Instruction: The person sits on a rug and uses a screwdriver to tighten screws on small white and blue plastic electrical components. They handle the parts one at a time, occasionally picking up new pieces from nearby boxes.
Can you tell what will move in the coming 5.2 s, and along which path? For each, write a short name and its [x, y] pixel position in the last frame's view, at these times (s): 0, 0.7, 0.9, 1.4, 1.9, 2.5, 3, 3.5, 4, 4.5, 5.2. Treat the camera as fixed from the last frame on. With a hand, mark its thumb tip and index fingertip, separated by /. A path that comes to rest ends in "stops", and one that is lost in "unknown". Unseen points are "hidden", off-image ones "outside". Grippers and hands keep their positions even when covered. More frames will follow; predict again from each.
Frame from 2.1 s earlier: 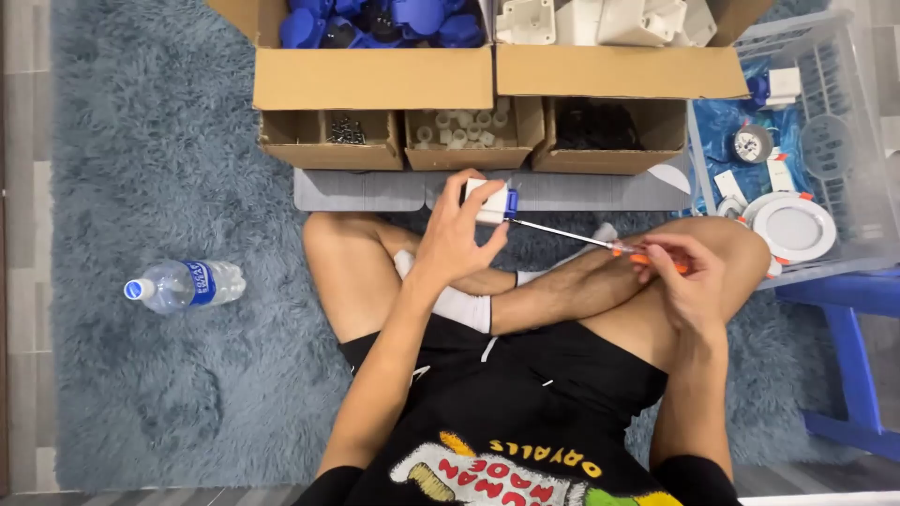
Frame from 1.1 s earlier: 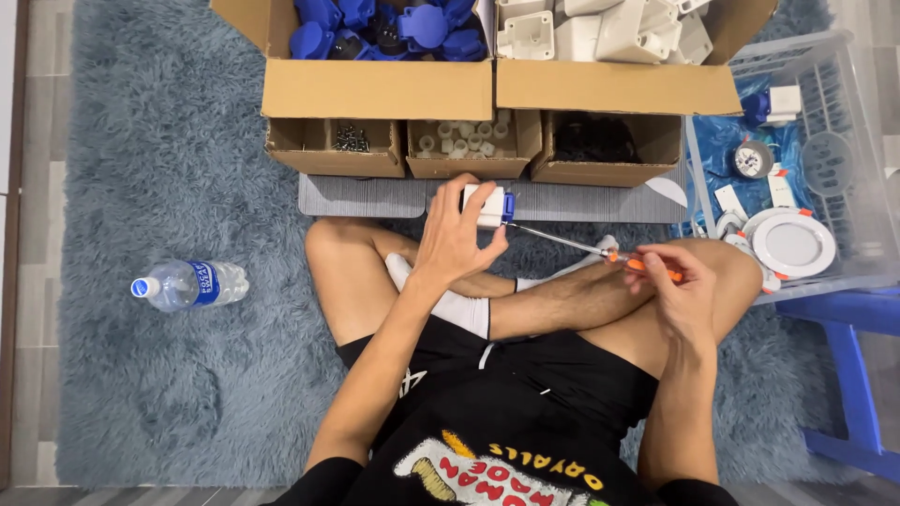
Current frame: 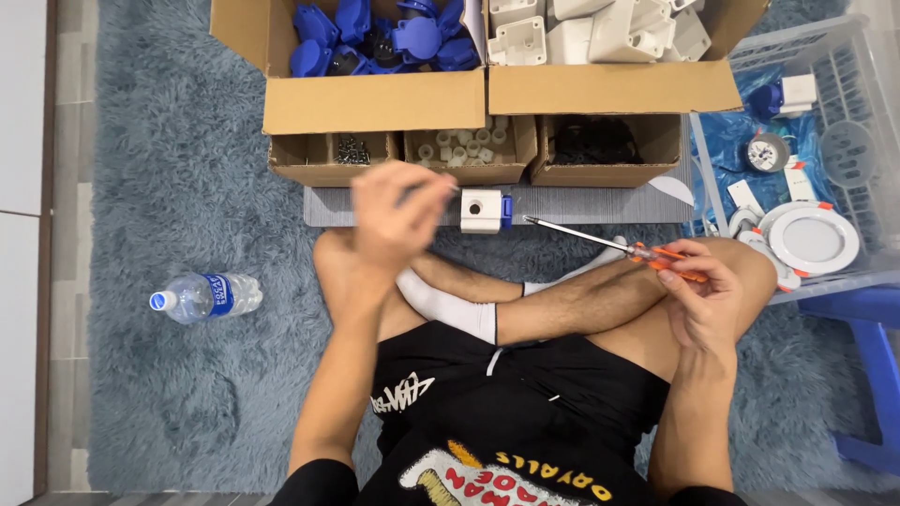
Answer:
left hand: [441, 184]/[450, 183] [483, 218]/[473, 190] [501, 229]/[491, 184] [485, 234]/[494, 220] [516, 240]/[511, 211] [517, 242]/[510, 213] [518, 243]/[516, 209] stops
right hand: [663, 275]/[676, 269] [692, 264]/[693, 253] [699, 262]/[699, 252] [688, 265]/[687, 254] [673, 257]/[673, 247] [655, 264]/[660, 250] [660, 246]/[649, 239] [667, 240]/[650, 234] [658, 239]/[639, 242] [659, 243]/[648, 236] [656, 254]/[654, 244]

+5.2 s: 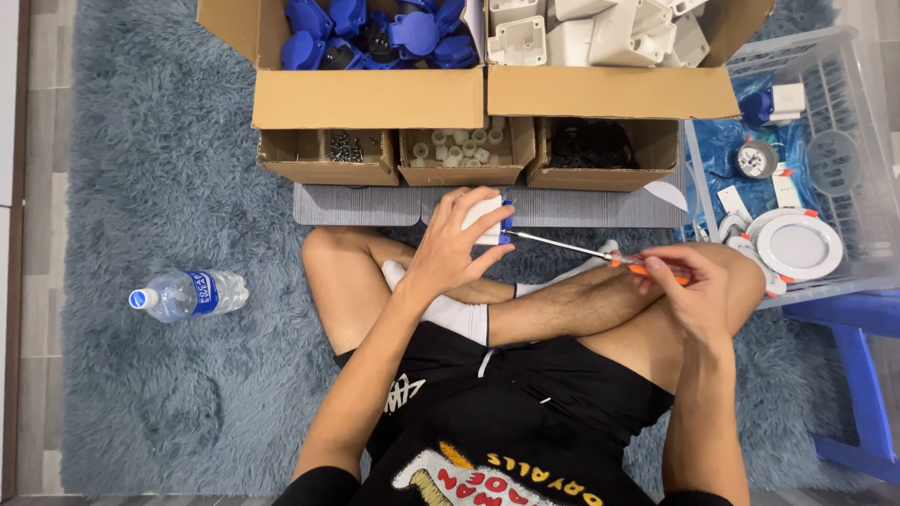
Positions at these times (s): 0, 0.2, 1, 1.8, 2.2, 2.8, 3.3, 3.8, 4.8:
orange-handled screwdriver: [610, 257] [611, 255] [613, 256] [609, 249] [621, 250] [635, 250] [630, 248] [636, 261] [615, 251]
left hand: [513, 246]/[515, 208] [513, 246]/[515, 208] [504, 237]/[514, 208] [503, 235]/[511, 207] [505, 226]/[510, 214] [378, 158]/[371, 156] [461, 213]/[451, 197] [505, 241]/[491, 194] [503, 237]/[503, 216]
right hand: [647, 259]/[645, 250] [644, 268]/[652, 250] [652, 255]/[649, 245] [643, 265]/[651, 254] [655, 273]/[664, 267] [667, 276]/[681, 269] [673, 275]/[682, 260] [692, 269]/[691, 257] [668, 262]/[674, 246]

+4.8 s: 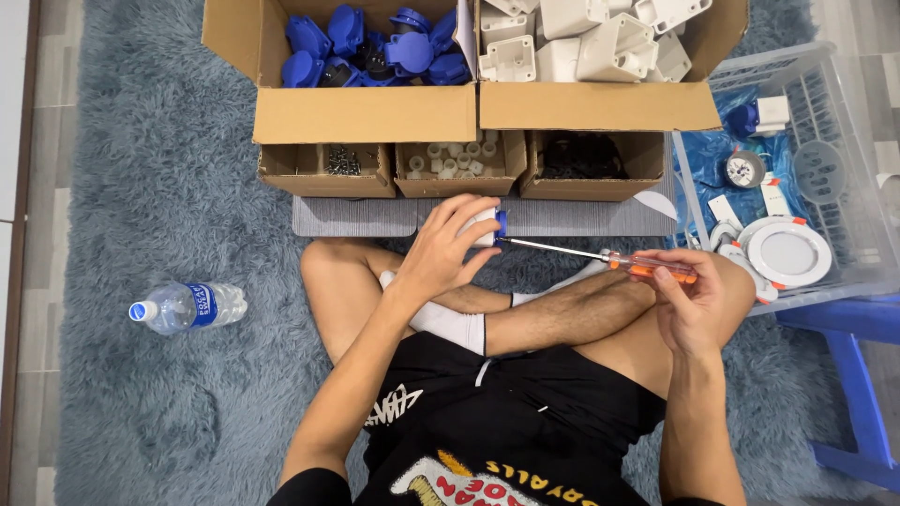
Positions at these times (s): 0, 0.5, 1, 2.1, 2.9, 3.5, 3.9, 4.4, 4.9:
left hand: [499, 246]/[499, 225] [500, 245]/[507, 223] [502, 243]/[509, 221] [504, 235]/[510, 217] [509, 244]/[517, 222] stops
right hand: [661, 269]/[666, 253] [659, 266]/[663, 251] [654, 256]/[650, 248] [645, 261]/[643, 250] [651, 264]/[654, 241] [655, 255]/[642, 245] stops

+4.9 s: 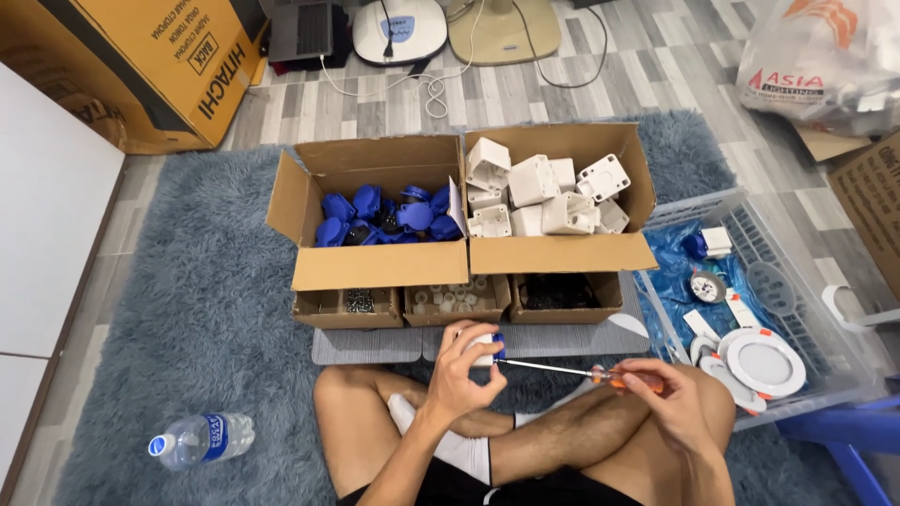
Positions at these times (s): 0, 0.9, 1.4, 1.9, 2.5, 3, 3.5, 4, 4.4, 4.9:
orange-handled screwdriver: [592, 374] [594, 371] [593, 372] [597, 376] [601, 380] [600, 378] [616, 379] [631, 372] [621, 369] [609, 375]
left hand: [494, 364]/[501, 349] [495, 365]/[503, 345] [492, 360]/[499, 347] [495, 360]/[497, 347] [491, 357]/[495, 358] [494, 357]/[493, 357] [491, 356]/[489, 352] [362, 300]/[351, 303] [500, 374]/[478, 325] [489, 360]/[486, 347]
right hand: [627, 377]/[623, 366] [617, 369]/[611, 358] [626, 375]/[622, 368] [633, 392]/[633, 394] [636, 398]/[638, 405] [634, 382]/[627, 375] [655, 394]/[654, 377] [670, 391]/[669, 376] [668, 388]/[661, 371] [659, 383]/[650, 372]

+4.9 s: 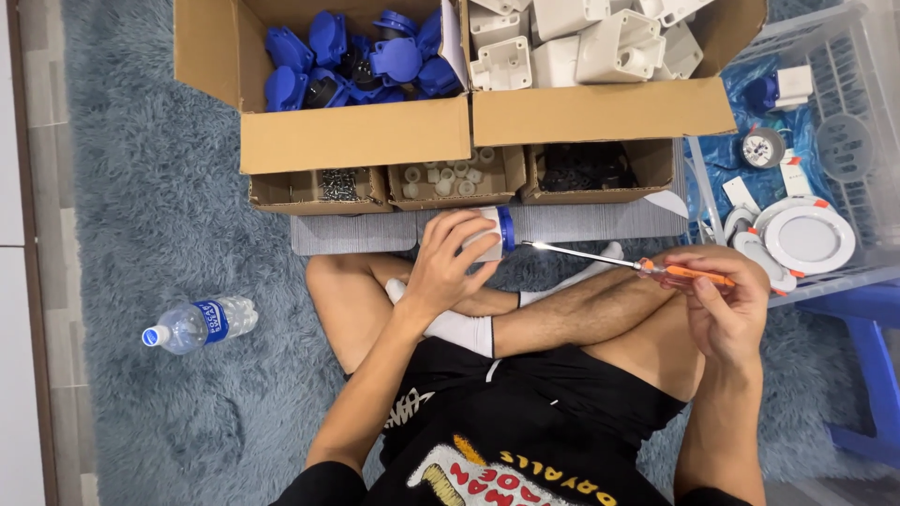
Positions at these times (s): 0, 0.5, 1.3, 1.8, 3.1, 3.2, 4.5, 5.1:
orange-handled screwdriver: [640, 266] [622, 268] [615, 266] stops
right hand: [700, 277]/[692, 265] [679, 280]/[674, 268] [654, 283]/[658, 269] [650, 271]/[649, 261] [645, 280]/[654, 257] [654, 269]/[648, 252] [651, 262]/[652, 252] [652, 275]/[661, 259]

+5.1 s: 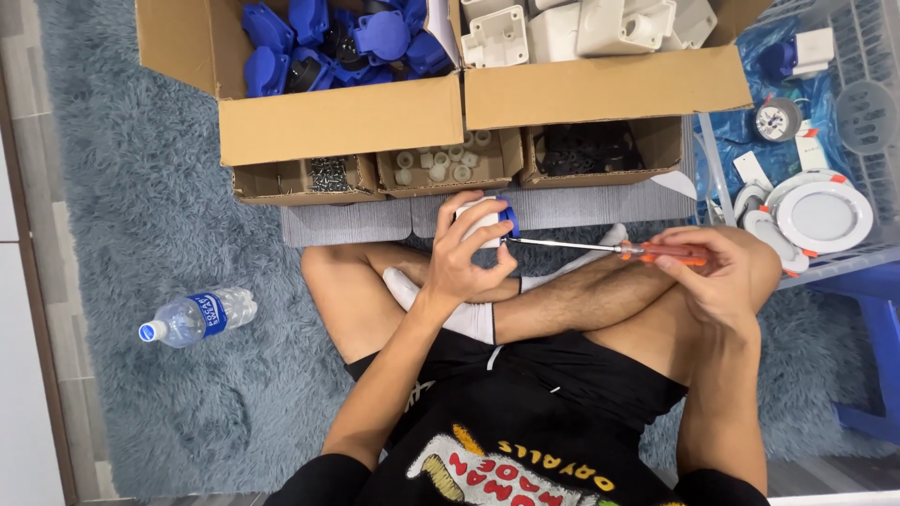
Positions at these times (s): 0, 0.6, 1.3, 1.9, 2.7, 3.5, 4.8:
orange-handled screwdriver: [620, 249] [622, 245] [626, 245] [644, 254] [633, 216] [598, 203] [603, 201]
blue plastic socket cover: [509, 221] [509, 220] [509, 221] [512, 215] [512, 222] [513, 220] [520, 269]
left hand: [500, 241]/[509, 230] [500, 239]/[509, 229] [502, 240]/[510, 231] [508, 237]/[515, 238] [314, 174]/[311, 181] [514, 245]/[529, 208] [540, 310]/[537, 254]
right hand: [658, 260]/[668, 243] [658, 261]/[668, 236] [660, 264]/[670, 261] [682, 275]/[692, 283] [667, 235]/[678, 227] [626, 211]/[632, 198] [556, 260]/[560, 254]

